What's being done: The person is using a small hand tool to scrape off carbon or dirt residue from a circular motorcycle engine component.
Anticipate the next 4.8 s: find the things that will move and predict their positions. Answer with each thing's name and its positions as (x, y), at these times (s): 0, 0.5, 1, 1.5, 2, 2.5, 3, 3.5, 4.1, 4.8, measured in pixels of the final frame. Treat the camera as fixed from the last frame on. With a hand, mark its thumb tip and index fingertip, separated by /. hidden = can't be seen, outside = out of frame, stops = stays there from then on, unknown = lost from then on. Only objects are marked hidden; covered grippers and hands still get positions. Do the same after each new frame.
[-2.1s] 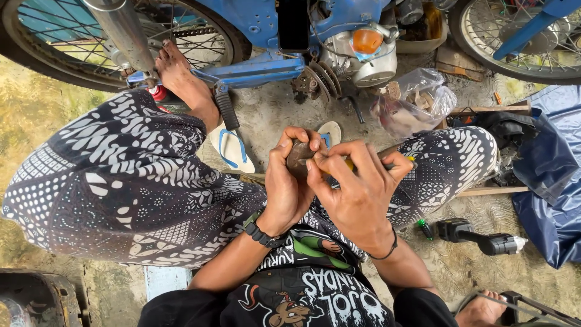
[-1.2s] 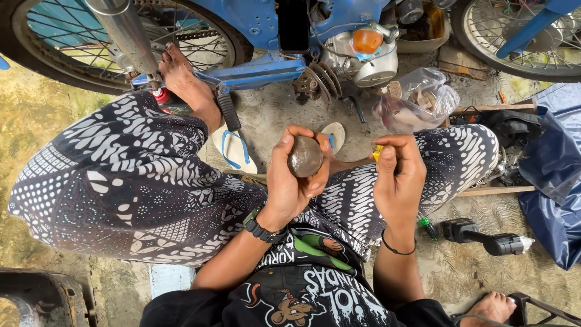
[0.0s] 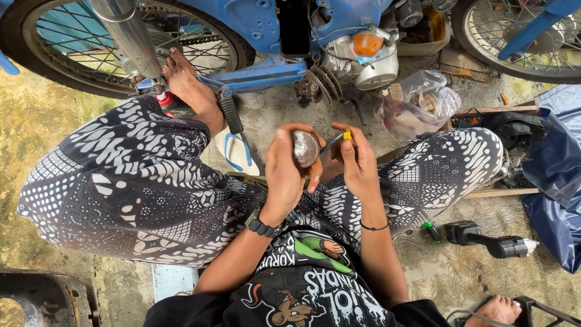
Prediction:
round metal piston: (304, 148) (302, 148) (305, 151) (305, 146) (302, 155) (306, 158) (305, 161) (306, 163) stops
yellow and grey utility knife: (347, 136) (341, 132) (342, 138) (345, 147) (336, 151) (343, 152) (338, 152) (341, 148) (345, 152) (345, 151)
left hand: (274, 130)/(310, 129) (311, 138)/(321, 136) (282, 129)/(309, 134) (291, 128)/(308, 131) (291, 126)/(304, 141) (298, 132)/(313, 145) (298, 132)/(309, 148) (301, 133)/(309, 149) stops
right hand: (346, 138)/(332, 125) (341, 134)/(327, 127) (348, 137)/(329, 130) (339, 148)/(331, 129) (329, 148)/(317, 133) (319, 132)/(333, 149) (317, 131)/(333, 152) (319, 126)/(337, 150) stops

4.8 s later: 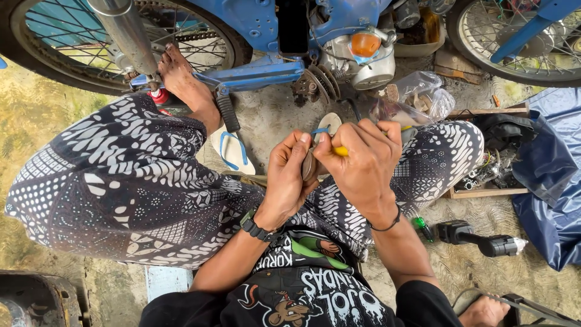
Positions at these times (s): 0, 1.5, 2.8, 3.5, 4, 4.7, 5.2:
round metal piston: (309, 164) (307, 163) (303, 139) (291, 147) (300, 151) (304, 155) (307, 160)
yellow and grey utility knife: (346, 150) (357, 161) (357, 102) (361, 130) (364, 141) (373, 153) (374, 147)
left hand: (303, 134)/(312, 150) (295, 134)/(309, 146) (317, 146)/(309, 111) (315, 138)/(304, 120) (317, 152)/(303, 131) (317, 155)/(308, 130) (322, 158)/(310, 137)
right hand: (323, 126)/(339, 153) (323, 142)/(344, 170) (342, 111)/(349, 91) (327, 132)/(337, 119) (325, 138)/(341, 139) (333, 139)/(349, 147) (338, 135)/(355, 144)

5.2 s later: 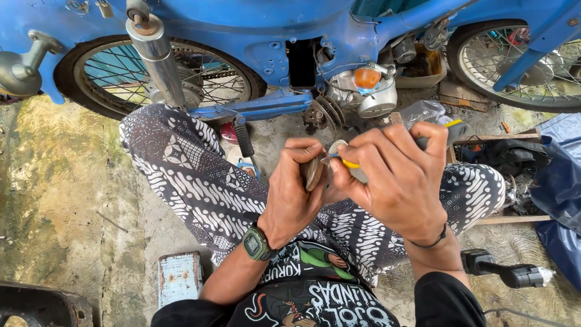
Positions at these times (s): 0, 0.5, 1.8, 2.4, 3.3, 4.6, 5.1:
yellow and grey utility knife: (368, 158) (365, 163) (362, 164) (359, 168) (362, 164) (373, 158) (387, 149)
left hand: (326, 172)/(315, 152) (329, 173)/(316, 152) (324, 175)/(313, 154) (325, 175)/(314, 154) (324, 174)/(314, 155) (324, 180)/(314, 162) (326, 184)/(329, 156)
right hand: (336, 149)/(351, 155) (330, 157)/(344, 160) (328, 158)/(342, 162) (322, 167)/(335, 169) (328, 159)/(344, 162) (335, 153)/(351, 156) (358, 148)/(368, 143)

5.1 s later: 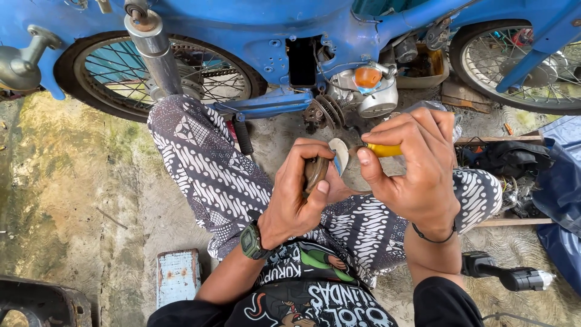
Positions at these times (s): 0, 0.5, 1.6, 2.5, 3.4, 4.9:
round metal piston: (315, 174) (308, 162) (303, 161) (312, 159) (314, 163) (319, 174)
yellow and grey utility knife: (389, 148) (376, 145) (359, 135) (354, 149) (367, 142) (386, 158)
left hand: (326, 182)/(331, 155) (290, 143)/(322, 148) (335, 165)/(296, 156) (333, 169)/(327, 149) (336, 159)/(325, 146) (339, 174)/(331, 161)
right hand: (359, 146)/(370, 142) (344, 147)/(355, 140) (337, 145)/(334, 129) (330, 156)/(330, 132) (347, 128)/(354, 135) (359, 132)/(374, 169)

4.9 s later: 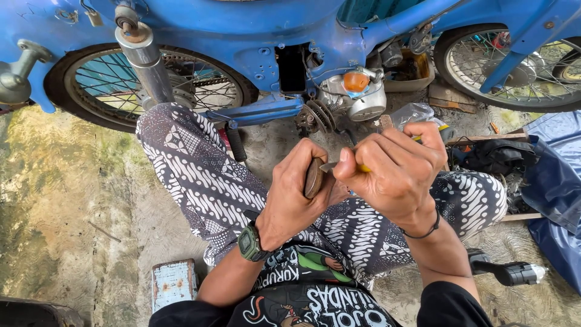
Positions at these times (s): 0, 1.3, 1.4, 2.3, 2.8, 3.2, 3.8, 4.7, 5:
left hand: (333, 178)/(324, 165) (330, 174)/(323, 163) (326, 176)/(322, 164) (322, 178)/(320, 163) (322, 178)/(319, 164) (320, 178)/(318, 163) (320, 177)/(318, 162) (321, 173)/(315, 162) (318, 178)/(316, 162)
right hand: (351, 136)/(366, 171) (332, 146)/(354, 179) (340, 139)/(356, 173) (334, 142)/(354, 175) (337, 141)/(356, 171) (339, 140)/(353, 170) (338, 141)/(351, 171) (325, 148)/(345, 176) (337, 139)/(349, 170)

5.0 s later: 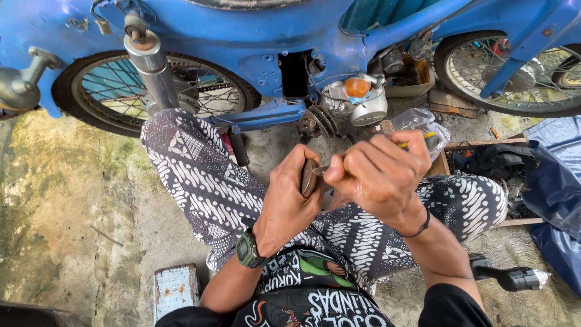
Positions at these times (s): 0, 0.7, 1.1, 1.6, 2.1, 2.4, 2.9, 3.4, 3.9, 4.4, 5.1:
left hand: (320, 182)/(318, 166) (321, 182)/(317, 166) (321, 182)/(317, 167) (322, 178)/(320, 168) (323, 177)/(320, 169) (322, 177)/(319, 168) (320, 177)/(319, 169) (321, 174)/(319, 168) (319, 177)/(319, 170) (321, 178)/(321, 171) (341, 183)/(327, 173)
right hand: (338, 143)/(350, 173) (336, 151)/(350, 177) (334, 152)/(351, 179) (332, 159)/(350, 178) (334, 153)/(351, 174) (332, 158)/(348, 177) (328, 159)/(346, 180) (327, 158)/(345, 176) (335, 148)/(353, 173) (337, 147)/(356, 172) (355, 134)/(369, 166)

